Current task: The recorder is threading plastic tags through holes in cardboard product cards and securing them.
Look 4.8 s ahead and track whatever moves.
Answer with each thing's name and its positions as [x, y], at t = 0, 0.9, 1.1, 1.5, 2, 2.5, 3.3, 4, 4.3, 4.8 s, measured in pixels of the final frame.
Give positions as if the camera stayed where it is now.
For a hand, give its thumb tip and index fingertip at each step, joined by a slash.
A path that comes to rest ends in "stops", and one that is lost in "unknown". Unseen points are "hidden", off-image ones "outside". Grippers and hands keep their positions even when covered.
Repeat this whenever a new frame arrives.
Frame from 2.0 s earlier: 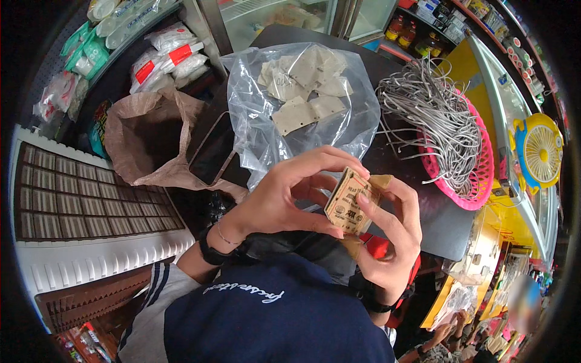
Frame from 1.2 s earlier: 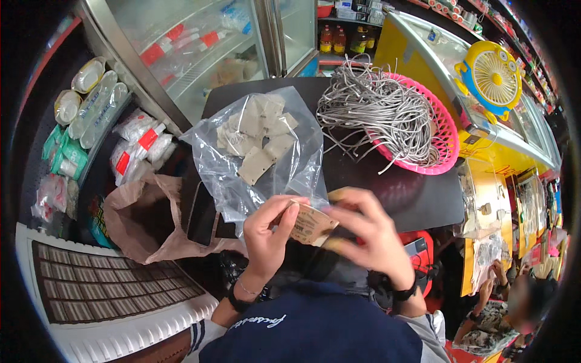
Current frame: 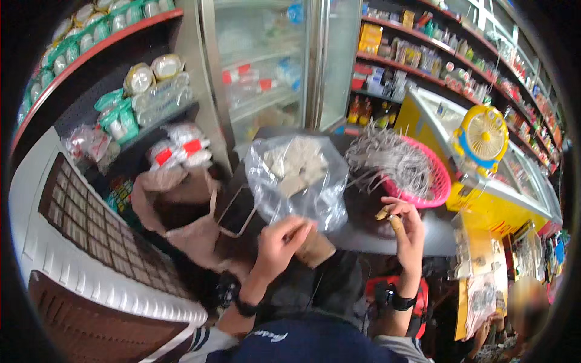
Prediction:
stack of brown printed cardboard cards: [314, 248] [350, 241] [358, 237] [365, 238] [339, 242] [324, 249] [314, 247] [290, 237] [289, 238] [298, 242]
grey cord: [399, 200] [377, 215] [381, 213] [383, 211] [373, 215] [369, 220] [358, 222] stops
left hand: [308, 228]/[311, 227] [260, 211]/[247, 196] [254, 214]/[230, 194] [256, 211]/[230, 193] [257, 213]/[233, 196] [255, 213]/[233, 196] [308, 257]/[302, 237] [297, 248]/[290, 225] [297, 247]/[290, 223] [305, 254]/[302, 233]
right hand: [391, 218]/[392, 216] [365, 256]/[363, 251] [369, 251]/[369, 248] [375, 251]/[377, 248] [351, 252]/[351, 249] [344, 260]/[337, 253] [329, 267]/[327, 259] [324, 251]/[320, 242] [328, 248]/[325, 241] [331, 249]/[326, 241]

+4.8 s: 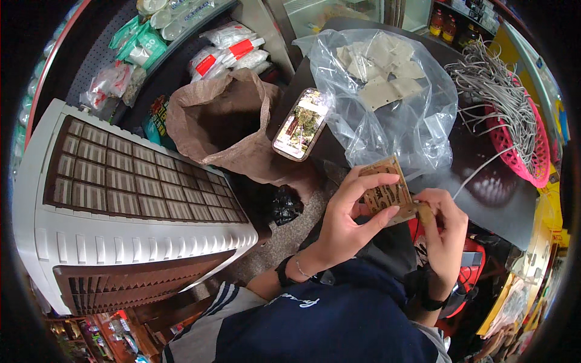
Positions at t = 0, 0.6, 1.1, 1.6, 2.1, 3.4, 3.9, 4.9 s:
stack of brown printed cardboard cards: [386, 191] [393, 198] [395, 199] [386, 192] hidden [385, 187] [379, 184] [331, 143]
grey cord: [472, 176] [469, 178] [469, 179] [469, 179] [468, 178] [468, 172] [462, 174] [359, 196]
left hand: [393, 210]/[395, 177] [400, 222]/[401, 182] [402, 222]/[405, 185] [395, 214]/[395, 177] unknown
right hand: [426, 208]/[424, 196] [420, 225]/[418, 214] [420, 222]/[417, 216] [427, 224]/[423, 221] [415, 212]/[411, 206] [410, 208]/[413, 201] [414, 214]/[412, 200] [414, 352]/[401, 357]

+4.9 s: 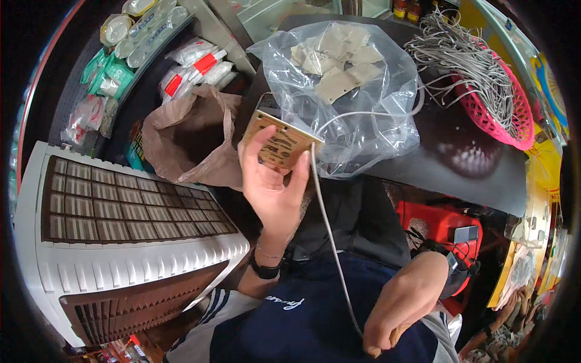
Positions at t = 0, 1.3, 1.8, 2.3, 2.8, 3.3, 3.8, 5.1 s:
stack of brown printed cardboard cards: [282, 143] [241, 158] [177, 151] [170, 153] [190, 150] [307, 164] [320, 173] [336, 191]
grey cord: [320, 191] [318, 200] [281, 182] [275, 189] [290, 195] [308, 212] [353, 200] [401, 223]
left hand: [304, 158]/[272, 127] [273, 179]/[254, 155] [193, 145]/[180, 134] [182, 148]/[168, 140] [211, 152]/[190, 137] [342, 198]/[325, 169] [339, 203]/[337, 181] [345, 231]/[334, 154]
right hand: [402, 343]/[389, 349] [351, 234]/[352, 230] [364, 221]/[364, 236] [363, 233]/[360, 244] [363, 234]/[362, 212] [345, 211]/[351, 182] [359, 204]/[360, 193] [469, 185]/[470, 172]

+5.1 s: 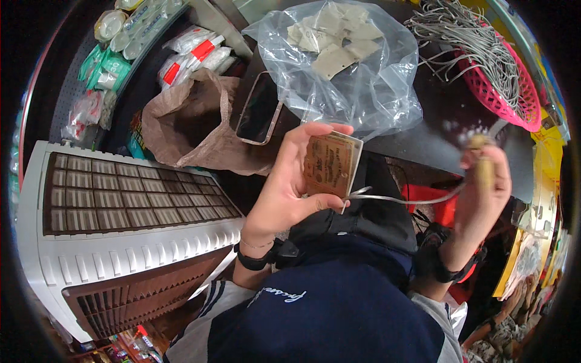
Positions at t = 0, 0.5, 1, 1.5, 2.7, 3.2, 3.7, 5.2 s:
stack of brown printed cardboard cards: [331, 165] [349, 175] [341, 168] [346, 172] [346, 169] [352, 171] [343, 169] [357, 171]
grey cord: [404, 201] [386, 195] [371, 198] [376, 207] [382, 202] [383, 205] [373, 201] hidden
left hand: [342, 208]/[328, 126] [357, 217]/[345, 147] [355, 216]/[316, 135] [357, 216]/[323, 140] [359, 211]/[327, 134] [361, 215]/[331, 139] [357, 212]/[325, 137] [359, 205]/[359, 160]
right hand: [475, 160]/[476, 146] [389, 165]/[394, 151] [380, 184]/[383, 172] [373, 182]/[363, 170] [377, 180]/[380, 165] [379, 185]/[379, 169] [375, 186]/[375, 163] [382, 184]/[381, 170]

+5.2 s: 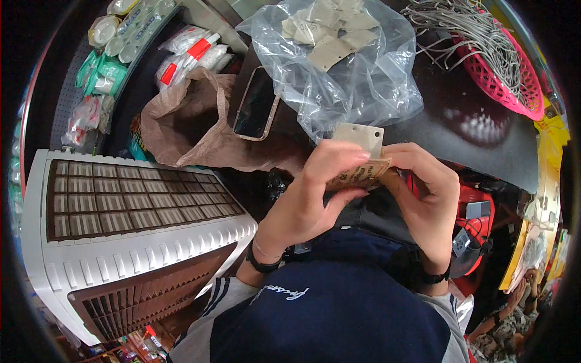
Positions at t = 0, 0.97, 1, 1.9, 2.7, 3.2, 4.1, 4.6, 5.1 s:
stack of brown printed cardboard cards: [359, 163] [352, 182] [353, 182] [270, 130] [330, 143] [346, 146] [367, 166] [345, 169] [341, 180]
grey cord: hidden [449, 157] [447, 155] [379, 155] [363, 153] [362, 149] [390, 193] [438, 166] [369, 174]
left hand: [361, 199]/[360, 152] [350, 211]/[356, 160] [352, 212]/[357, 160] [309, 162]/[243, 97] [351, 172]/[320, 117] [359, 170]/[340, 127] [356, 191]/[366, 159] [345, 194]/[346, 160] [350, 239]/[322, 152]
right hand: [385, 176]/[384, 162] [536, 147]/[531, 127] [532, 143]/[528, 124] [475, 181]/[463, 191] [379, 160]/[381, 145] [373, 158]/[375, 149] [407, 164]/[402, 159] [536, 164]/[531, 142] [398, 175]/[394, 164]

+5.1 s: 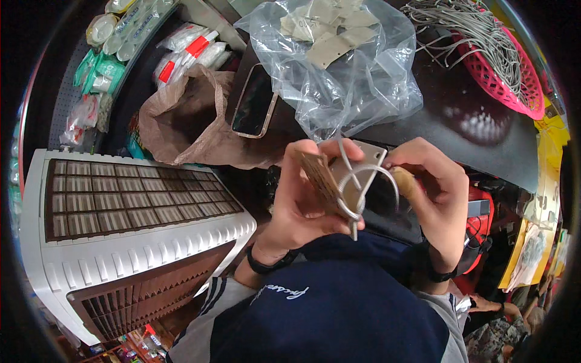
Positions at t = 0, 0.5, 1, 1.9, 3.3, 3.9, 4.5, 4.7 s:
stack of brown printed cardboard cards: [339, 179] [357, 186] [355, 186] [370, 197] [354, 207] [338, 164] [359, 166] [360, 166]
grey cord: [368, 172] [374, 188] [368, 179] [392, 134] [417, 162] [387, 138] [399, 142] [399, 142]
left hand: [348, 238]/[320, 150] [369, 227]/[343, 181] [366, 219]/[351, 175] [357, 224]/[379, 192] [344, 222]/[368, 199] [352, 198]/[339, 137] [363, 194]/[359, 147] [364, 192]/[359, 146]
right hand: [397, 174]/[393, 163] [398, 172]/[395, 159] [395, 170]/[387, 159] [419, 163]/[426, 141] [467, 126]/[449, 112] [427, 154]/[435, 141] [394, 170]/[405, 158] [394, 170]/[405, 158]

